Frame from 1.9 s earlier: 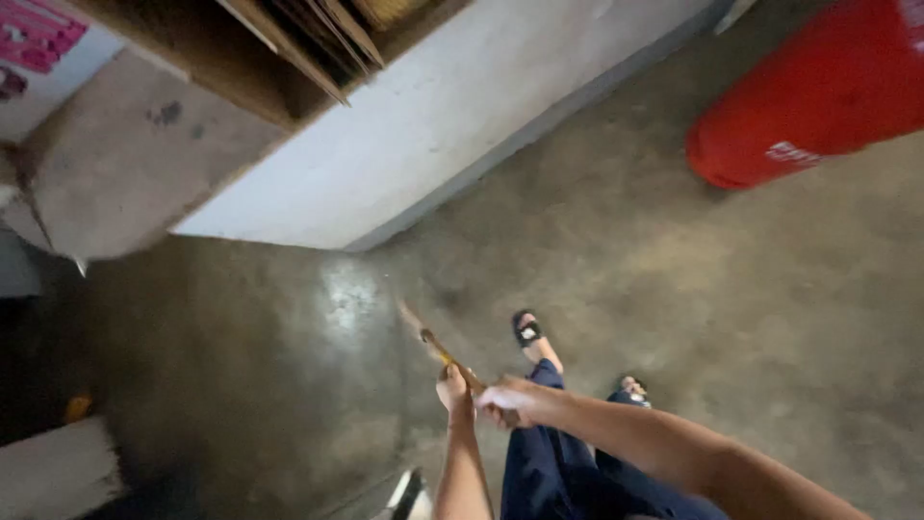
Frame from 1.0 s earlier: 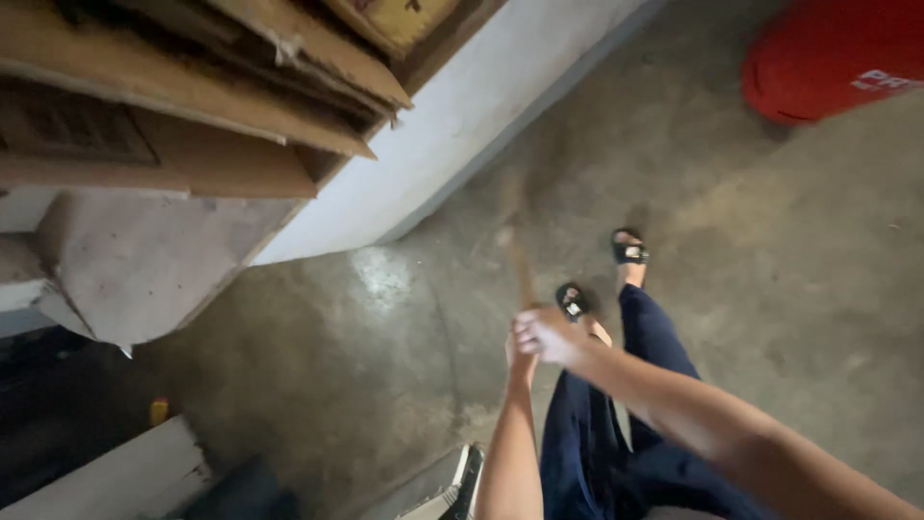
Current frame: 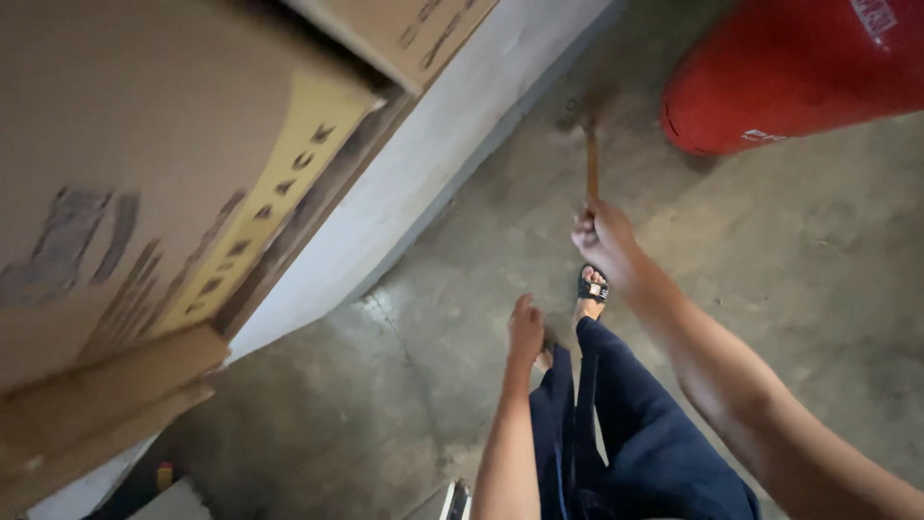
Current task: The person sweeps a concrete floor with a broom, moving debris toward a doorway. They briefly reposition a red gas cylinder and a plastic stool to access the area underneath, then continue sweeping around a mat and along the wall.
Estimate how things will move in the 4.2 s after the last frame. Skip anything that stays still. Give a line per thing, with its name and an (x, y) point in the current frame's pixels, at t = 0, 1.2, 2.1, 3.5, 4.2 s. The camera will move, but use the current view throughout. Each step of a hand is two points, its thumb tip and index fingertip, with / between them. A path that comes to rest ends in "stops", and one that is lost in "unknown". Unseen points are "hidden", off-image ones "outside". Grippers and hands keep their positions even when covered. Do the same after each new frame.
broom with yellow handle: (592, 156) (649, 198) (636, 84) (675, 94) (655, 128)
left hand: (535, 308)/(529, 295) (555, 307)/(549, 295) (514, 264)/(509, 253) (586, 187)/(579, 185) (581, 203)/(570, 197)
right hand: (588, 199)/(592, 208) (668, 251)/(670, 253) (621, 133)/(617, 138) (667, 135)/(664, 136) (641, 195)/(641, 196)

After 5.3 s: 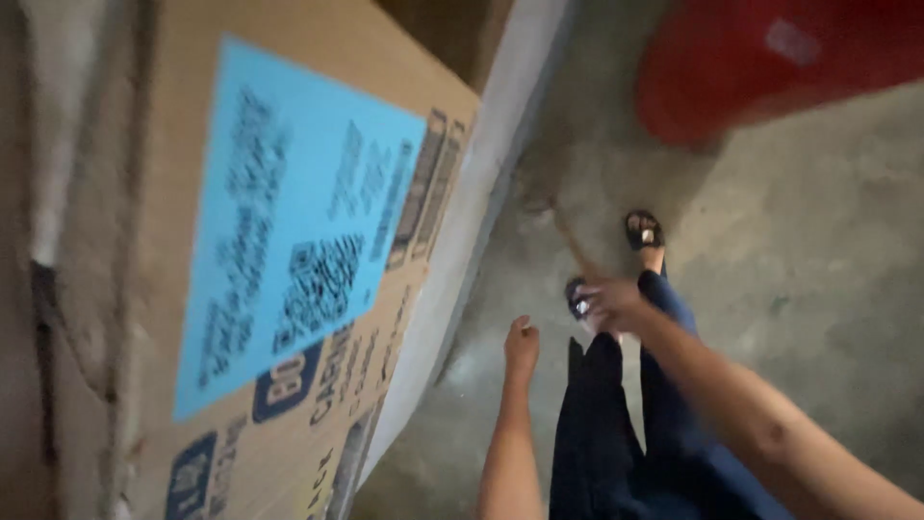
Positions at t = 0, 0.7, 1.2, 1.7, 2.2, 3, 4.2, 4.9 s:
broom with yellow handle: (567, 238) (673, 238) (624, 274) (657, 283) (678, 240) (625, 285) (549, 406) (573, 435)
left hand: (532, 329)/(524, 320) (563, 305)/(557, 292) (552, 351)/(549, 340) (556, 327)/(553, 316) (562, 328)/(557, 318) (541, 362)/(535, 353) (555, 452)/(538, 442) (567, 473)/(546, 463)
right hand: (559, 320)/(564, 328) (719, 301)/(714, 304) (664, 340)/(658, 343) (692, 366)/(685, 350) (696, 318)/(695, 316) (659, 355)/(657, 356) (590, 435)/(596, 437) (602, 496)/(598, 495)

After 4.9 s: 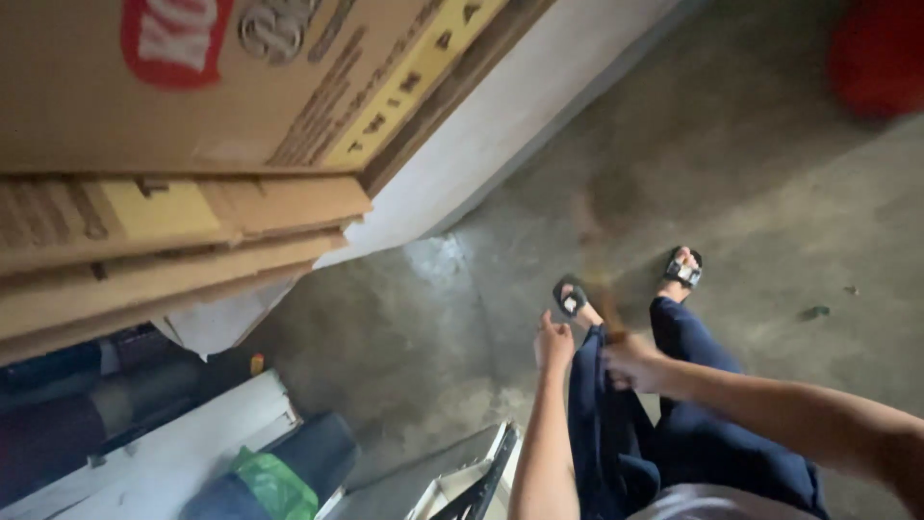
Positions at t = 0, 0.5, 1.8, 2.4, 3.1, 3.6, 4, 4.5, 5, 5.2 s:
broom with yellow handle: (601, 282) (595, 274) (648, 221) outside outside outside outside outside outside outside
red gas cylinder: (879, 55) (879, 55) (879, 55) (879, 55) (879, 55) (879, 55) outside outside outside outside
left hand: (564, 322)/(546, 308) (489, 369)/(479, 360) (541, 293)/(535, 278) (651, 272)/(647, 259) (792, 223)/(791, 210) outside unknown
right hand: (600, 342)/(593, 342) (650, 319)/(649, 319) (632, 275)/(631, 272) (877, 302)/(876, 298) outside outside outside outside outside outside

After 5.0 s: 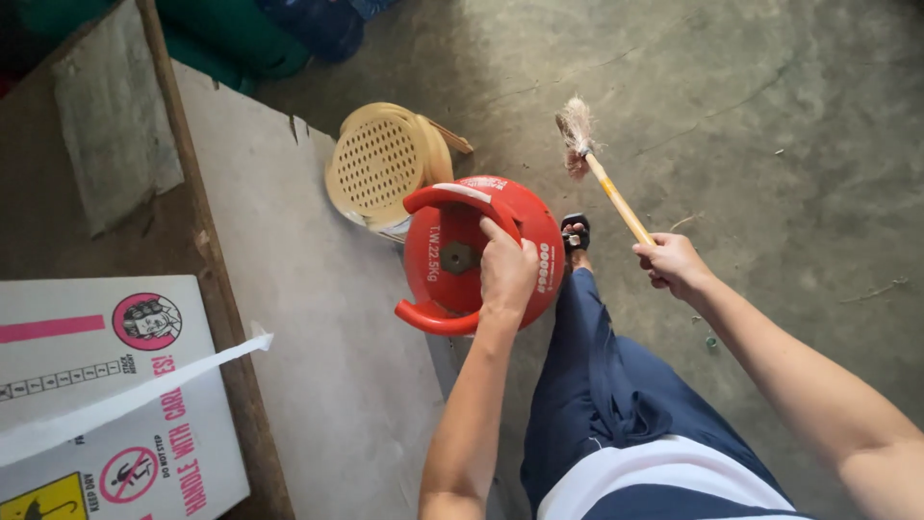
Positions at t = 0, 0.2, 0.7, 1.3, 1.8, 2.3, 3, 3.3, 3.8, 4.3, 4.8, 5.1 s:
broom with yellow handle: (603, 181) (602, 179) (604, 184) (539, 213) (577, 228) (664, 243) (720, 273) (758, 411) (674, 215) (648, 232) (750, 318) (778, 310)
red gas cylinder: (476, 256) (476, 262) (441, 283) (449, 263) stops
left hand: (524, 238)/(486, 222) (523, 255)/(491, 240) (459, 312)/(430, 271) (520, 210)/(462, 158) (558, 247)/(543, 222) (580, 292)/(579, 280) (586, 273)/(584, 264) (587, 267)/(589, 260) (576, 265)/(576, 255) (579, 262)/(577, 254) (584, 257)/(585, 249) (619, 253)/(616, 248)
right hand: (635, 247)/(635, 253) (635, 243)/(636, 247) (637, 246)/(636, 248) (577, 249)/(581, 249) (624, 262)/(621, 257) (683, 355)/(700, 331) (685, 332)/(688, 333) (698, 429)/(705, 431) (645, 273)/(647, 275) (628, 251)/(628, 260) (734, 401)/(727, 399) (728, 325)/(726, 325)

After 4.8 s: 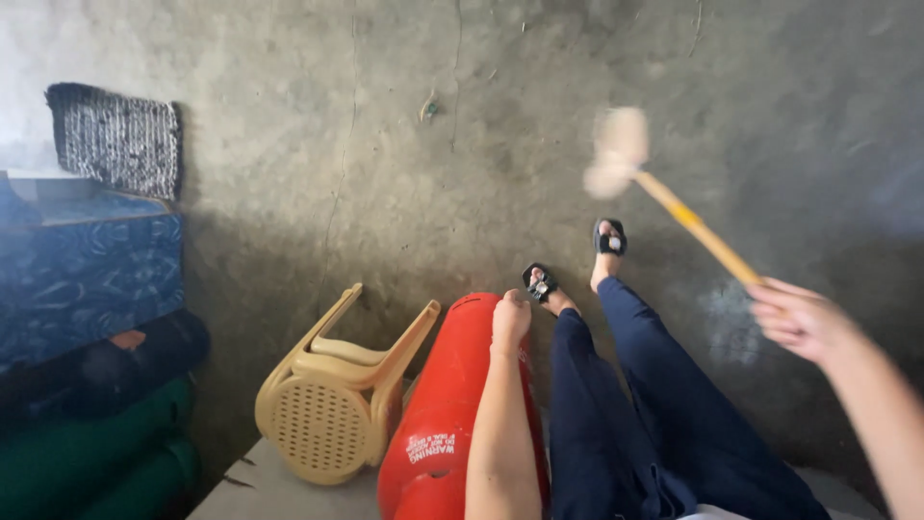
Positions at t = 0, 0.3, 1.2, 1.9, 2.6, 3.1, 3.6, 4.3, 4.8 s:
broom with yellow handle: (676, 208) (683, 172) (921, 103) outside outside (737, 81) outside outside outside
left hand: (523, 301)/(517, 291) (540, 276)/(532, 270) (631, 183)/(625, 176) (604, 150)/(595, 148) (622, 65)/(616, 59) (626, 65)/(620, 62) (604, 45)/(593, 41) (663, 89)/(641, 95) (628, 124)/(607, 128)
right hand: (751, 284)/(744, 286) (669, 224)/(668, 225) (869, 158)/(879, 164) outside (748, 104)/(756, 85) (726, 134)/(718, 137) outside outside (681, 10)/(693, 4)

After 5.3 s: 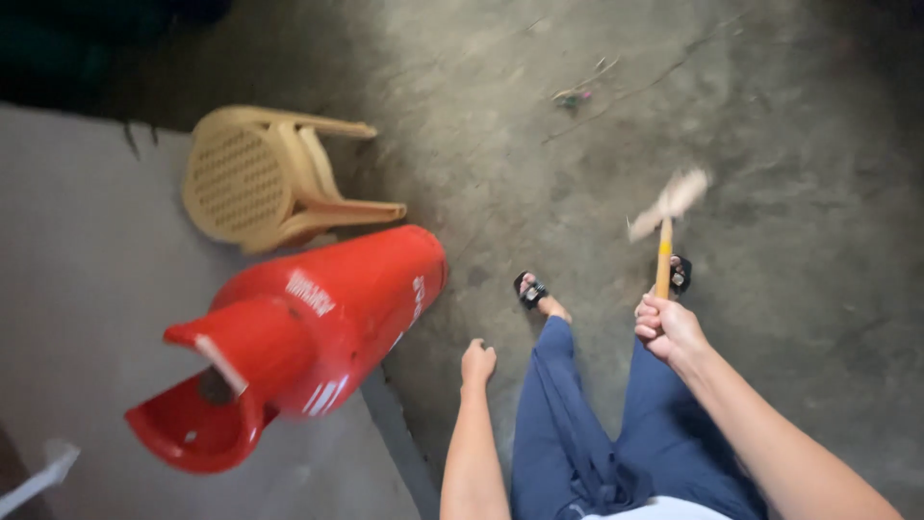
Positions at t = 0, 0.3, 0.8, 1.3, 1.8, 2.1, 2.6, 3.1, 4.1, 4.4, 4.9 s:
broom with yellow handle: (666, 241) (543, 193) (460, 284) (444, 221) (435, 199) (459, 193) (433, 163) (516, 52) (697, 214) (628, 10) (829, 243)
left hand: (493, 343)/(483, 335) (501, 296)/(493, 287) (494, 290)/(502, 289) (471, 299)/(470, 295) (476, 304)/(475, 301) (477, 293)/(473, 291) (497, 247)/(489, 244) (501, 220)/(495, 221) (520, 101)/(517, 93) (488, 71)/(485, 63) (551, 84)/(548, 81)
right hand: (641, 290)/(651, 295) (572, 219)/(577, 232) (513, 321)/(514, 322) (500, 275)/(502, 273) (477, 255)/(474, 248) (515, 200)/(515, 204) (486, 194)/(485, 196) (586, 105)/(576, 99) (656, 253)/(661, 266) (586, 74)/(582, 80) (760, 287)/(761, 295)

